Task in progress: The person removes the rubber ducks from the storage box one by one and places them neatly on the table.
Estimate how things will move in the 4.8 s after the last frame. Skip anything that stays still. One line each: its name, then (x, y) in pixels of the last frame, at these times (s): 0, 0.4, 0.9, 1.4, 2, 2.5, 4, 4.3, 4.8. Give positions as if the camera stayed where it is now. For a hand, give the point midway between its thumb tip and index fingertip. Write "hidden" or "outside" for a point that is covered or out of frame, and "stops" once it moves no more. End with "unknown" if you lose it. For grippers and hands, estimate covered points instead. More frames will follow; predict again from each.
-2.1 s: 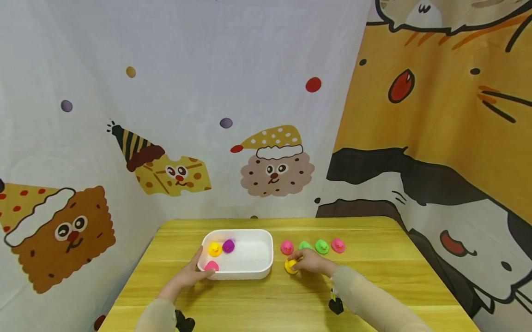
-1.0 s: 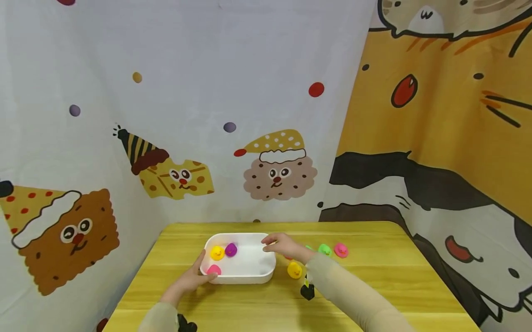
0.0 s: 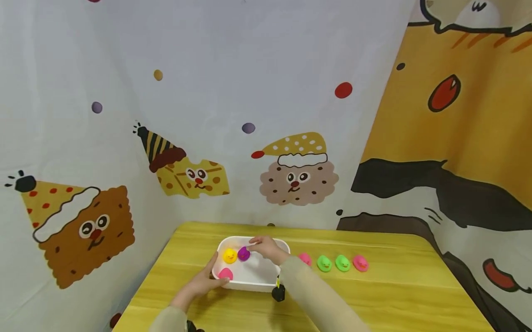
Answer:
purple rubber duck: (244, 255) (244, 255) (243, 254) (243, 257) (245, 254) (250, 251) (267, 251) (276, 250) (294, 251)
right hand: (249, 247) (243, 251) (241, 253) (242, 258) (244, 255) (248, 253) (267, 252) (276, 250) (294, 250)

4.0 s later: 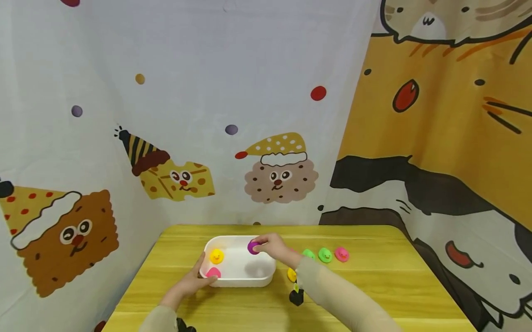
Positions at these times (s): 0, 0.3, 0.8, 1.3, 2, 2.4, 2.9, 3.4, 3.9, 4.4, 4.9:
purple rubber duck: (254, 247) (262, 245) (279, 245) (293, 244) (302, 250) (309, 254) (312, 260) (313, 270) stops
right hand: (253, 248) (262, 246) (279, 245) (294, 245) (303, 250) (310, 254) (313, 262) (314, 270) (313, 274) (314, 274) (312, 265)

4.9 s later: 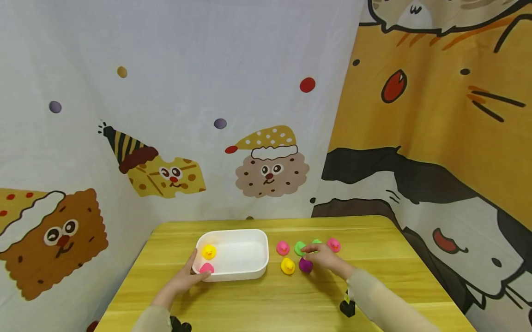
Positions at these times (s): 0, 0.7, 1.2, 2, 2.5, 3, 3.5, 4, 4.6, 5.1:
right hand: (305, 257) (277, 239) (249, 241) (220, 252) (209, 259) (203, 268) (203, 273) stops

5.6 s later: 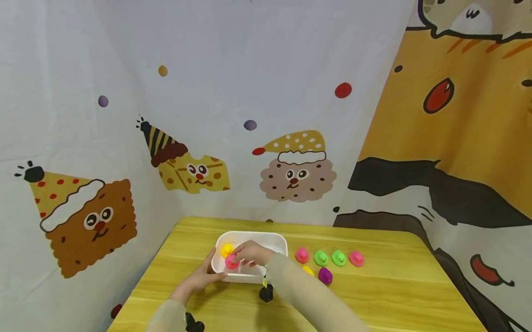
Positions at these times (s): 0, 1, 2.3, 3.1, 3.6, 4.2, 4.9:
pink rubber duck: (232, 262) (254, 257) (288, 249) (306, 249) (319, 251) (334, 257) (344, 266)
right hand: (231, 261) (254, 257) (289, 249) (308, 248) (322, 250) (337, 257) (346, 267)

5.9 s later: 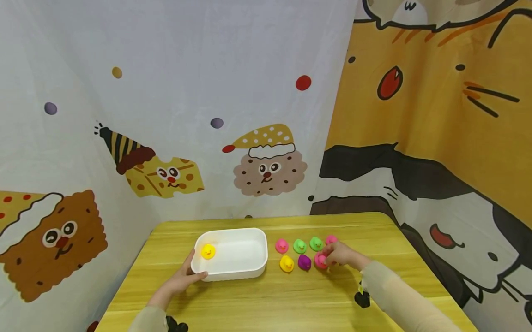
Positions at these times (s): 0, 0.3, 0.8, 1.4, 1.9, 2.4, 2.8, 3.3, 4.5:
right hand: (324, 261) (324, 263) (323, 261) (313, 247) (278, 240) (242, 238) (226, 237) (212, 245) (205, 259)

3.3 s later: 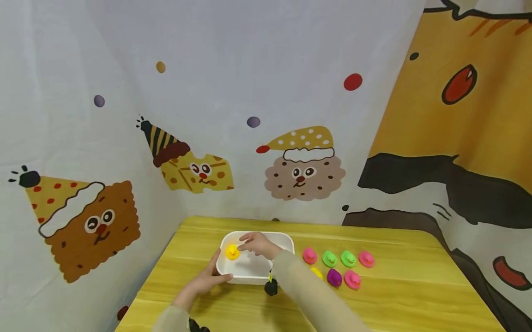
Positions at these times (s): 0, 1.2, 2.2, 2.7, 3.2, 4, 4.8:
yellow rubber duck: (232, 252) (231, 259) (236, 254) (241, 252) (251, 250) (258, 246) (273, 242)
right hand: (238, 246) (230, 260) (235, 253) (240, 252) (249, 250) (258, 247) (273, 242)

